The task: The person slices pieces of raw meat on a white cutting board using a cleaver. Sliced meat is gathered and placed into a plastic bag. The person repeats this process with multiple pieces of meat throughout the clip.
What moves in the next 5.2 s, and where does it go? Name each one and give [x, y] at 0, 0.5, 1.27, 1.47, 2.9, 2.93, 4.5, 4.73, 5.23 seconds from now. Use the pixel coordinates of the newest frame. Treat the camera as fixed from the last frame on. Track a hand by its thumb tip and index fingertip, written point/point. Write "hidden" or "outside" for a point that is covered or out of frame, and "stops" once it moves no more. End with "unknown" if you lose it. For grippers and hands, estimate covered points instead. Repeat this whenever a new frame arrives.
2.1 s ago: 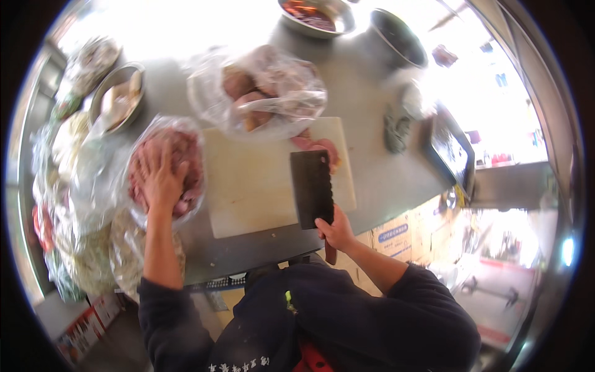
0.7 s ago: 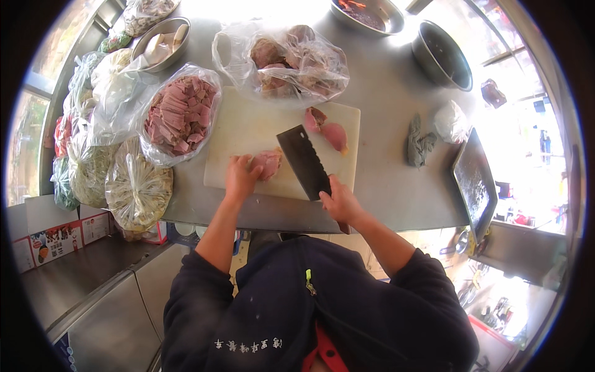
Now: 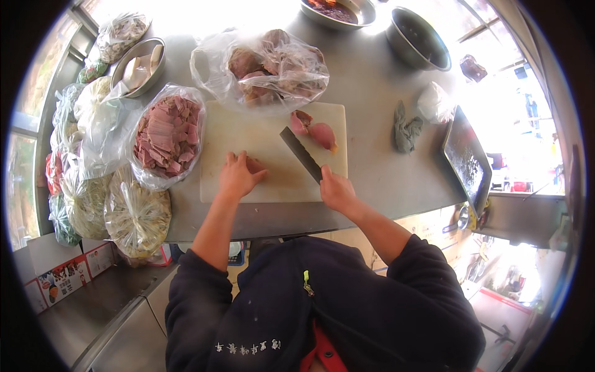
cleaver with wooden handle: [303, 156] [301, 155] [264, 152] [263, 150] [263, 155] [260, 151] [252, 156] [255, 159] [253, 163]
large pink piece of meat: [255, 167] [264, 164] [282, 172] [284, 171] [283, 157] [282, 156] [276, 157] stops
left hand: [261, 177]/[247, 159] [264, 187]/[264, 179] [281, 175]/[283, 167] [282, 174]/[284, 165] [282, 176]/[282, 168] [281, 177]/[282, 169] [276, 192]/[280, 181] [276, 186]/[279, 176] [273, 188]/[276, 180]
right hand: [322, 180]/[325, 173] [321, 183]/[323, 176] [302, 171]/[297, 162] [298, 167]/[293, 157] [296, 170]/[291, 159] [295, 169]/[289, 157] [283, 170]/[282, 162] [288, 175]/[287, 167] [286, 179]/[283, 169]

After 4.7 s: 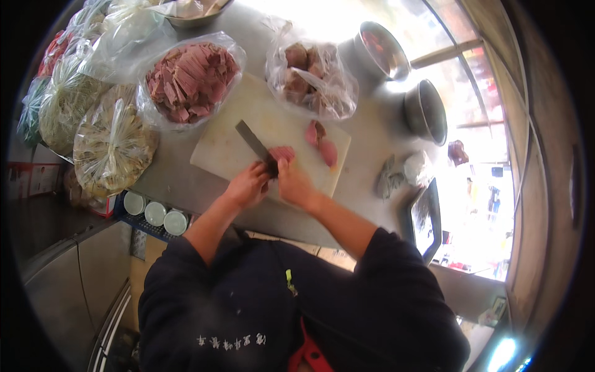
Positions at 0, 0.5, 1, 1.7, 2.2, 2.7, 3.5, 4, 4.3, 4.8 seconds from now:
cleaver with wooden handle: [258, 147] [255, 150] [248, 146] [245, 151] [237, 148] [243, 158] [303, 181] [230, 131] [231, 145] [306, 191]
large pink piece of meat: [280, 155] [278, 153] [279, 151] [278, 152] [278, 154] [276, 158] [278, 159] [223, 98] [186, 73] [187, 74]
left hand: [265, 180]/[272, 172] [261, 181]/[267, 175] [260, 184]/[266, 176] [257, 181]/[263, 176] [251, 186]/[257, 182] [252, 187]/[258, 182] [280, 172]/[278, 145] [233, 113]/[235, 90] [200, 86]/[201, 64] [187, 90]/[185, 63]
right hand: [282, 175]/[284, 167] [280, 178]/[281, 167] [275, 172]/[274, 162] [274, 177]/[273, 164] [264, 181]/[264, 168] [271, 185]/[270, 175] [298, 203]/[303, 199] [227, 159]/[234, 152] [235, 172]/[241, 163] [300, 214]/[304, 212]

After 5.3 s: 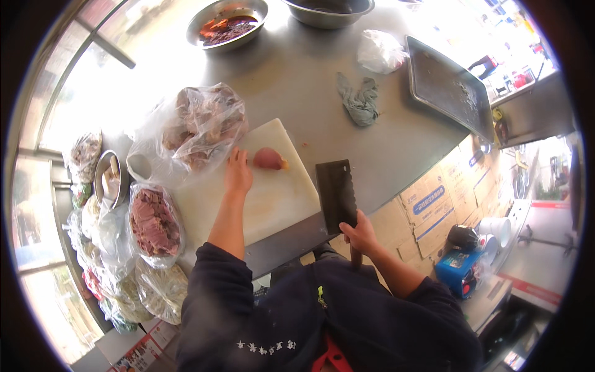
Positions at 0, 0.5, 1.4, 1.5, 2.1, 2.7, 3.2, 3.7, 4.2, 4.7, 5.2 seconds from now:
cleaver with wooden handle: [337, 199] [289, 191] [241, 209] [238, 209] [234, 212] [231, 215] [230, 220] [230, 222] [241, 198] [245, 217] [243, 209]
small pink and brown piece of meat: [243, 161] [243, 161] [254, 222] [258, 221] [261, 221] [259, 221] [259, 222] [257, 224] [251, 225] [234, 218] [159, 219]
left hand: [248, 167]/[245, 154] [237, 233]/[231, 222] [259, 228]/[256, 220] [261, 227]/[257, 220] [259, 227]/[258, 221] [258, 227]/[259, 225] [260, 230]/[259, 226] [257, 229]/[255, 226] [256, 233]/[251, 228] [243, 215]/[227, 209] [151, 222]/[139, 218]
right hand: [342, 223]/[346, 217] [314, 208]/[318, 199] [275, 208]/[268, 202] [272, 211]/[264, 203] [264, 217]/[256, 207] [264, 219]/[253, 208] [263, 221]/[253, 212] [263, 221]/[253, 213] [265, 204]/[261, 192] [263, 235]/[263, 225] [260, 228]/[264, 217]

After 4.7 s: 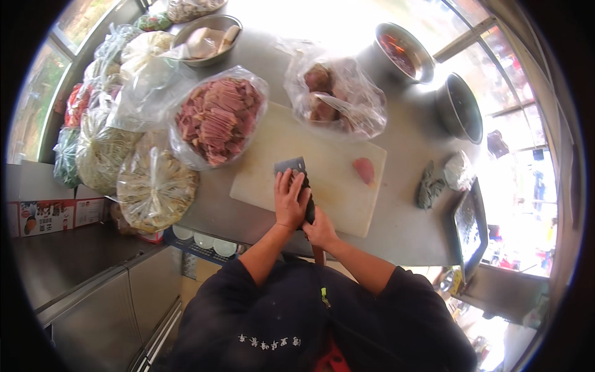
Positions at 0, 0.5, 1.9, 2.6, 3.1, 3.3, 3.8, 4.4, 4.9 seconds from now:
cleaver with wooden handle: [297, 191] [306, 184] [341, 188] [310, 173] [314, 176] [311, 171] [312, 176] stops
small pink and brown piece of meat: [292, 184] [221, 120] hidden hidden hidden hidden hidden hidden hidden
oval pink piece of meat: [363, 169] [363, 169] [323, 199] stops
left hand: [305, 189]/[301, 173] [208, 113]/[198, 98] [315, 203]/[325, 192] [318, 206]/[326, 202] [320, 205]/[326, 202] [319, 205]/[325, 202] [317, 204]/[325, 200] stops
right hand: [300, 218]/[305, 210] [311, 212]/[317, 205] [359, 215]/[361, 208] [338, 201]/[337, 189] [338, 202]/[338, 190] [338, 196]/[338, 184] [339, 201]/[338, 190] [337, 199]/[334, 186] [333, 200]/[333, 188]

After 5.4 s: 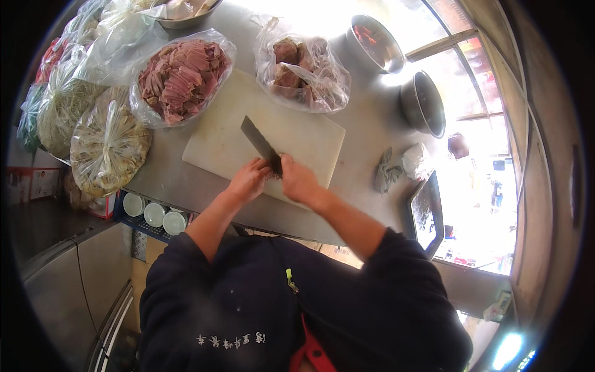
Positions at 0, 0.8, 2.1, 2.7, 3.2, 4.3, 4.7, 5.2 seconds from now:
cleaver with wooden handle: [262, 146] [258, 144] [262, 155] [256, 152] [307, 169] [265, 160] [261, 154] [261, 154]
oval pink piece of meat: [275, 172] [270, 171] [286, 159] [285, 160] [279, 164] hidden hidden hidden
clear plastic bag of sliced meat: [183, 79] [183, 79] [183, 79] [183, 79] [183, 79] [188, 79] [182, 82] [174, 61]
left hand: [264, 176]/[273, 174] [264, 178]/[268, 177] [261, 180]/[266, 177] [259, 181]/[263, 176] [253, 163]/[254, 158] [158, 75]/[151, 68] [138, 98]/[132, 102] [121, 68]/[125, 69]
right hand: [286, 172]/[287, 162] [283, 173]/[282, 163] [282, 181]/[284, 170] [277, 187]/[279, 174] [308, 193]/[313, 188] [282, 178]/[281, 164] [226, 63]/[242, 47] [238, 7]/[234, 9]

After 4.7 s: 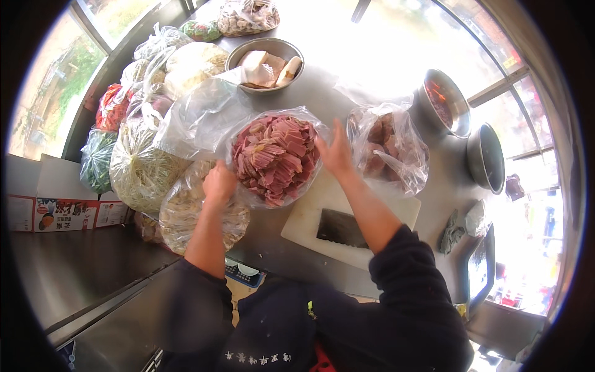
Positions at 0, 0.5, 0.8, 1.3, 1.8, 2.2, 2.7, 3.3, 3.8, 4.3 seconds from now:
clear plastic bag of sliced meat: [274, 156] [271, 143] [267, 140] [272, 139] [286, 148] stops
clear plastic bag of meat chunks: [389, 147] [389, 147] [389, 147] [389, 147] [389, 147] [389, 147] [389, 147] [394, 148] [369, 142] [376, 154]
brown chunk of meat: [374, 160] [374, 160] [374, 160] [374, 160] [374, 160] [374, 160] [374, 160] [374, 160] [362, 164] [361, 195]
left hand: [229, 168]/[222, 169] [213, 146]/[216, 146] [196, 144]/[206, 142] [200, 144]/[215, 142] [214, 197]/[214, 191] [268, 212]/[270, 206] [315, 220]/[318, 217] [393, 154]/[394, 146] [361, 172]/[360, 139] [358, 215]/[363, 177]
right hand: [319, 142]/[332, 125] [328, 87]/[323, 87] [351, 74]/[350, 79] [349, 84]/[348, 89] [333, 233]/[335, 230] outside outside [391, 264]/[391, 258] [377, 273]/[378, 268] [367, 256]/[371, 242]

